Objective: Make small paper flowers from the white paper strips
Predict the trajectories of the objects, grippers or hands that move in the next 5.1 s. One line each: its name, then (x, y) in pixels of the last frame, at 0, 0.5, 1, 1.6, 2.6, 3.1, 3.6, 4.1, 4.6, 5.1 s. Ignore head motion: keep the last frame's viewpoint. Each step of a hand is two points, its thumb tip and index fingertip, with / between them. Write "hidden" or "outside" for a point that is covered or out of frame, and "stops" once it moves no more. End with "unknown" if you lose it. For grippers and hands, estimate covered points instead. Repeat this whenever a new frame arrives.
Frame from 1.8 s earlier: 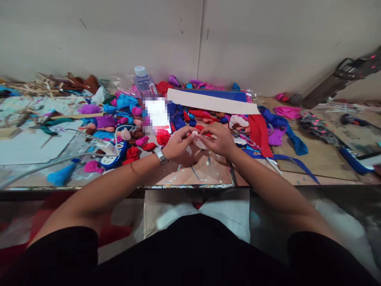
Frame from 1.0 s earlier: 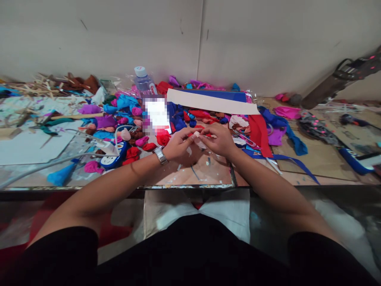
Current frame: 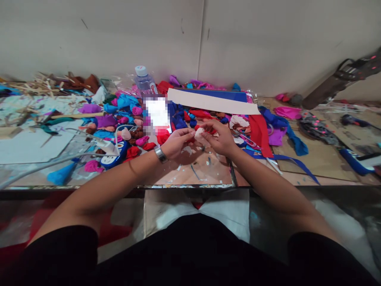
right hand: (202, 134)/(200, 128) (202, 132)/(201, 127) (202, 134)/(199, 130) (199, 137)/(197, 133) (200, 137)/(200, 132) (200, 136)/(200, 135) (199, 135)/(202, 136) (198, 137)/(200, 135) (199, 136)/(202, 136) (192, 128)/(190, 126)

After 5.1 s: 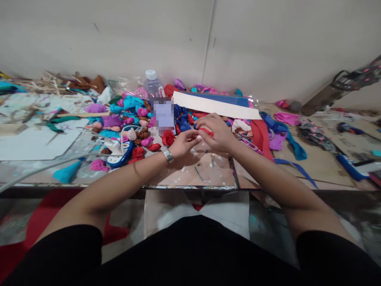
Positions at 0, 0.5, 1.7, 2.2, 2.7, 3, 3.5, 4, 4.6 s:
white crepe paper strip flower: (199, 141) hidden (203, 132) (204, 136) (205, 145) (204, 145) (202, 143) stops
left hand: (204, 138)/(203, 137) (201, 140)/(201, 137) (197, 131)/(198, 134) (201, 133)/(200, 131) (204, 139)/(207, 136) stops
right hand: (199, 131)/(196, 129) (183, 124)/(178, 127) (203, 141)/(200, 139) (208, 138)/(206, 133) (204, 139)/(207, 140) stops

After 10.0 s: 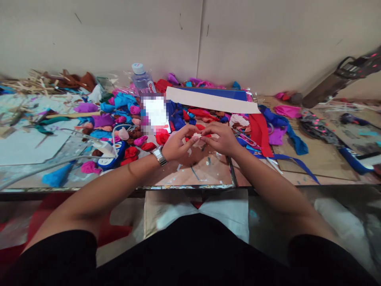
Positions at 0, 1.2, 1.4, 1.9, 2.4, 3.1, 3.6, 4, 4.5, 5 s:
left hand: (200, 138)/(200, 133) (196, 132)/(196, 127) (197, 131)/(196, 130) (195, 132)/(193, 132) (197, 132)/(192, 135) (198, 132)/(190, 137) (198, 132)/(190, 138) (197, 133)/(191, 137) (199, 135)/(197, 133) (197, 136)/(200, 132)
right hand: (200, 139)/(202, 137) (200, 138)/(201, 135) (201, 137)/(201, 133) (204, 135)/(203, 131) (199, 142)/(199, 142) (200, 142)/(199, 143) (198, 144)/(195, 143) (199, 144)/(197, 147) (204, 134)/(203, 128) (200, 140)/(201, 138)

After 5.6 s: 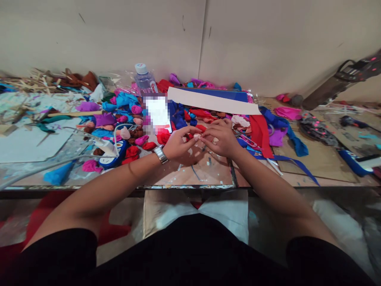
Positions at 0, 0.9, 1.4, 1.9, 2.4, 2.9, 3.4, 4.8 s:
right hand: (200, 140)/(203, 138) (200, 140)/(203, 140) (199, 141)/(200, 136) (199, 141)/(197, 138) (200, 139)/(198, 135) (200, 138)/(202, 137) (200, 141)/(195, 131) (204, 134)/(207, 125)

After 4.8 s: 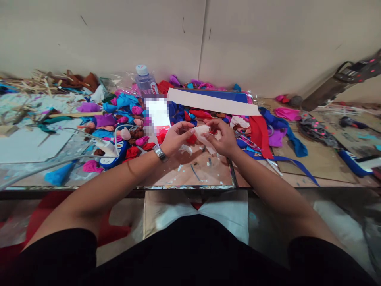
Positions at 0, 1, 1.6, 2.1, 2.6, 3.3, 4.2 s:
left hand: (196, 131)/(193, 129) (196, 130)/(192, 130) (196, 130)/(193, 132) (198, 131)/(193, 129) (201, 142)/(201, 132) (201, 139)/(200, 133) (201, 138)/(198, 133)
right hand: (204, 135)/(207, 126) (203, 136)/(205, 127) (203, 134)/(207, 126) (204, 133)/(207, 126) (199, 142)/(200, 130) (200, 138)/(203, 138) (201, 138)/(202, 139)

